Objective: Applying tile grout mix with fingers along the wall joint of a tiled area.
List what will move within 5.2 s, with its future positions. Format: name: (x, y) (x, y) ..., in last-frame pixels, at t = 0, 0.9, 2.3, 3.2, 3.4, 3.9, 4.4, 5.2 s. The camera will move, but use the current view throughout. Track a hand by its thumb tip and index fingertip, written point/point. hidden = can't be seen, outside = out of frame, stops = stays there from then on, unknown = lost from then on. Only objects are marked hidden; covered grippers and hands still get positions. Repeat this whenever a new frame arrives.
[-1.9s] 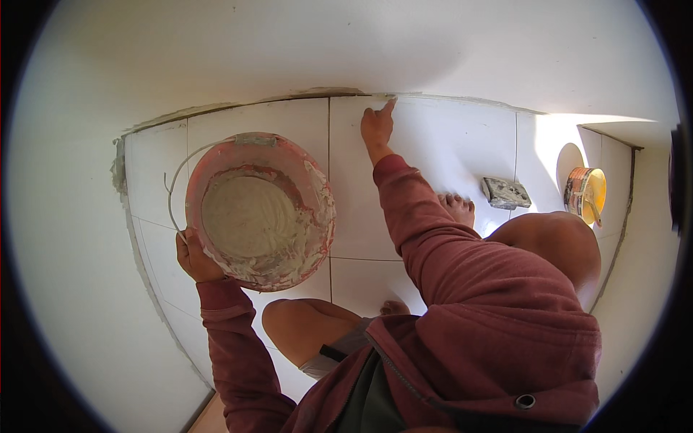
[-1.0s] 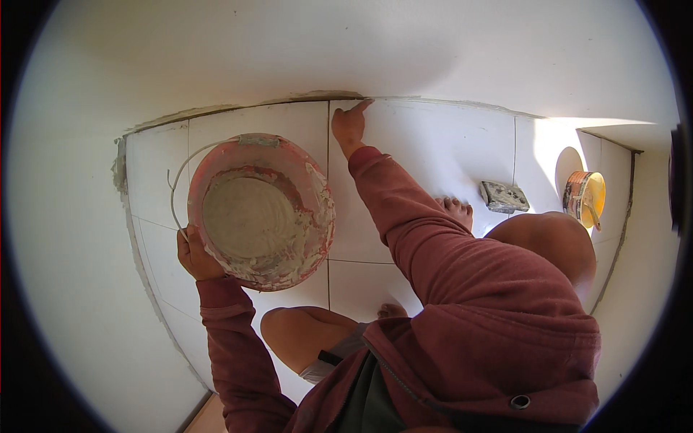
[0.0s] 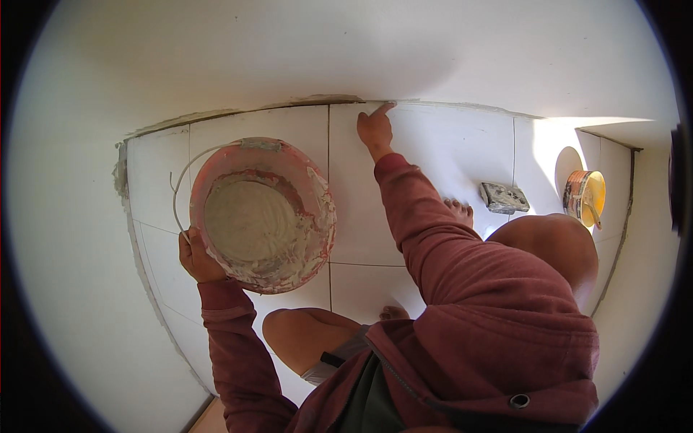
pink plastic bucket of grout: (263, 215) (261, 216) (257, 218) (240, 224) (233, 225) (231, 232) (222, 161) (225, 166)
left hand: (190, 230)/(200, 238) (187, 231)/(198, 239) (186, 231)/(196, 244) (188, 229)/(198, 233) (185, 229)/(195, 230) (182, 235)/(191, 235) (176, 186)/(184, 189) (169, 196)/(177, 201)
right hand: (363, 116)/(398, 107) (390, 131)/(416, 111) (374, 111)/(409, 100) (261, 254)/(256, 251) (264, 257)/(258, 256) (313, 193)/(295, 179) (347, 103)/(331, 88) (362, 99)/(345, 87)

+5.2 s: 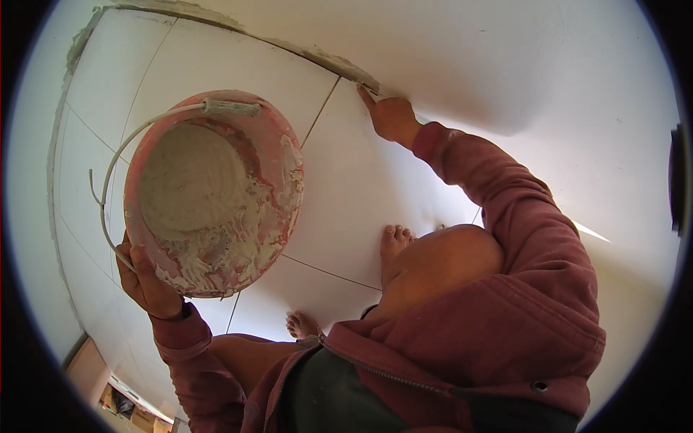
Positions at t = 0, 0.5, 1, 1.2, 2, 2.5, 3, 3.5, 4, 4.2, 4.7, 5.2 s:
pink plastic bucket of grout: (214, 194) (206, 188) (207, 188) (207, 188) (199, 177) (211, 180) (205, 177) (205, 180) (213, 177) (215, 193) (228, 217) (206, 205)
left hand: (134, 249)/(146, 251) (122, 245)/(135, 241) unknown
right hand: (384, 118)/(370, 91) (385, 115)/(372, 88) (386, 119)/(369, 91) (384, 117)/(367, 91) (368, 95)/(353, 70) (390, 114)/(372, 86) (387, 113)/(375, 84) (369, 106)/(358, 78) (389, 128)/(381, 105) (361, 173)/(343, 149) (322, 232)/(297, 218) (225, 271)/(203, 259)

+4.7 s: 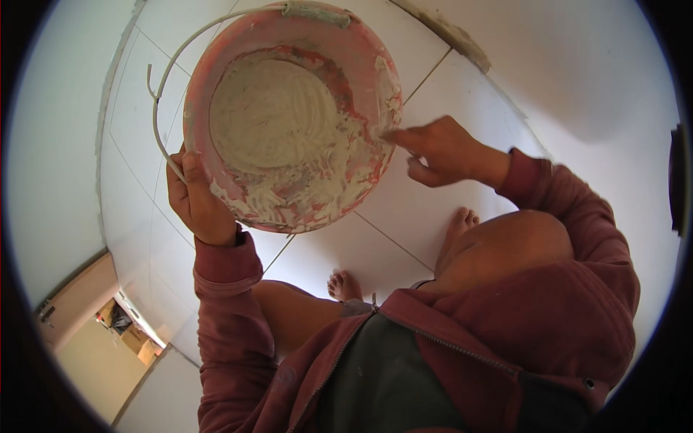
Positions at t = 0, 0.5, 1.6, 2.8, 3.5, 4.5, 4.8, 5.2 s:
pink plastic bucket of grout: (292, 117) (263, 94) (302, 86) (310, 86) (306, 86) (301, 84) (298, 85) (262, 102)
left hand: (185, 159)/(197, 148) (164, 145)/(183, 141) (174, 135)/(193, 141) (180, 133)/(200, 140) (175, 134)/(194, 140) (173, 131)/(192, 138) (167, 136)/(186, 135) (170, 145)/(183, 131)
right hand: (415, 159)/(384, 138) (281, 196)/(258, 183) (478, 85)/(470, 55) (466, 69)/(456, 39) (466, 65)/(460, 39) (492, 95)/(485, 67) (477, 71)/(466, 38) (405, 106)/(383, 85)

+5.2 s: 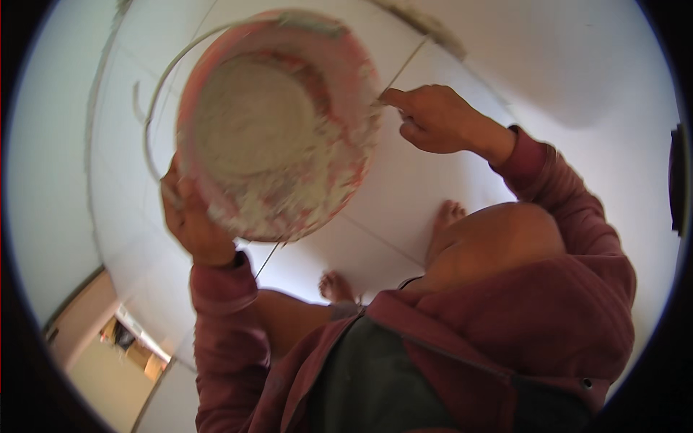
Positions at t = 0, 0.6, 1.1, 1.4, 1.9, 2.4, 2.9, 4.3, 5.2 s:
pink plastic bucket of grout: (278, 126) (276, 105) (311, 127) (308, 102) (297, 95) (296, 98) (285, 91) (291, 85) (316, 118)
left hand: (184, 179)/(192, 160) (175, 173)/(192, 176) (191, 193)/(209, 200) (179, 169)/(197, 177) (169, 167)/(188, 160) (174, 164)/(190, 149) (160, 163)/(179, 164) (163, 155)/(181, 167) (203, 181)/(224, 179)
right hand: (410, 123)/(388, 101) (289, 197)/(285, 193) (440, 77)/(430, 48) (428, 52)/(416, 26) (422, 37)/(414, 16) (430, 44)/(418, 20) (433, 40)/(420, 16) (433, 35)/(421, 14) (446, 164)/(411, 155)

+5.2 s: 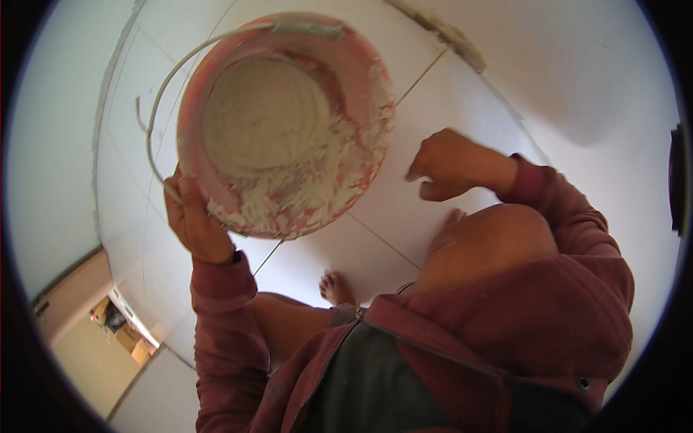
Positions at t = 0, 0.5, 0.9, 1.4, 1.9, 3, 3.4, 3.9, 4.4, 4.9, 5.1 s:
pink plastic bucket of grout: (286, 126) (254, 120) (279, 116) (291, 113) (275, 102) (276, 121) (248, 130) (278, 122) (297, 144) (290, 112) (287, 110)
left hand: (180, 178)/(198, 177) (162, 174)/(178, 176) (173, 175)/(184, 158) (175, 171)/(190, 165) (157, 163)/(171, 162) (172, 175)/(187, 165) (163, 173)/(178, 182) (179, 176)/(191, 165) (187, 200)/(200, 213) (169, 167)/(179, 187) (164, 169)/(179, 181)
right hand: (431, 179)/(394, 165) (276, 194)/(249, 180) (368, 160)/(332, 154) (453, 73)/(442, 46) (444, 49)/(440, 30) (422, 150)/(388, 133) (286, 191)/(262, 172) (341, 206)/(316, 190) (450, 97)/(440, 67) (450, 72)/(440, 45) (441, 66)/(434, 40)

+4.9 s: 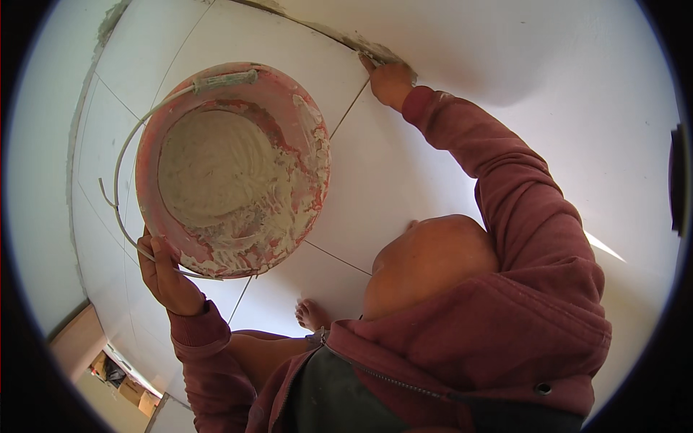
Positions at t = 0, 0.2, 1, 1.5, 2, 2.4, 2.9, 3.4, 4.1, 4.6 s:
pink plastic bucket of grout: (232, 170) (229, 169) (233, 163) (237, 170) (226, 157) (239, 167) (243, 169) (229, 198) (180, 190) (253, 209)
left hand: (151, 240)/(163, 253) (148, 241)/(161, 249) (152, 234)/(165, 242) (155, 239)/(168, 245) (143, 230)/(156, 237) (157, 239)/(169, 244) (160, 241)/(173, 246) (164, 265)/(165, 246) (133, 243)/(137, 220) (197, 267)/(210, 271)
right hand: (380, 80)/(365, 56) (370, 77)/(358, 53) (420, 109)/(409, 83) (360, 70)/(350, 47) (348, 59)/(338, 38) (365, 77)/(350, 50) (360, 77)/(354, 52) (373, 184)/(364, 168) (222, 210)/(201, 197) (266, 221)/(244, 212)

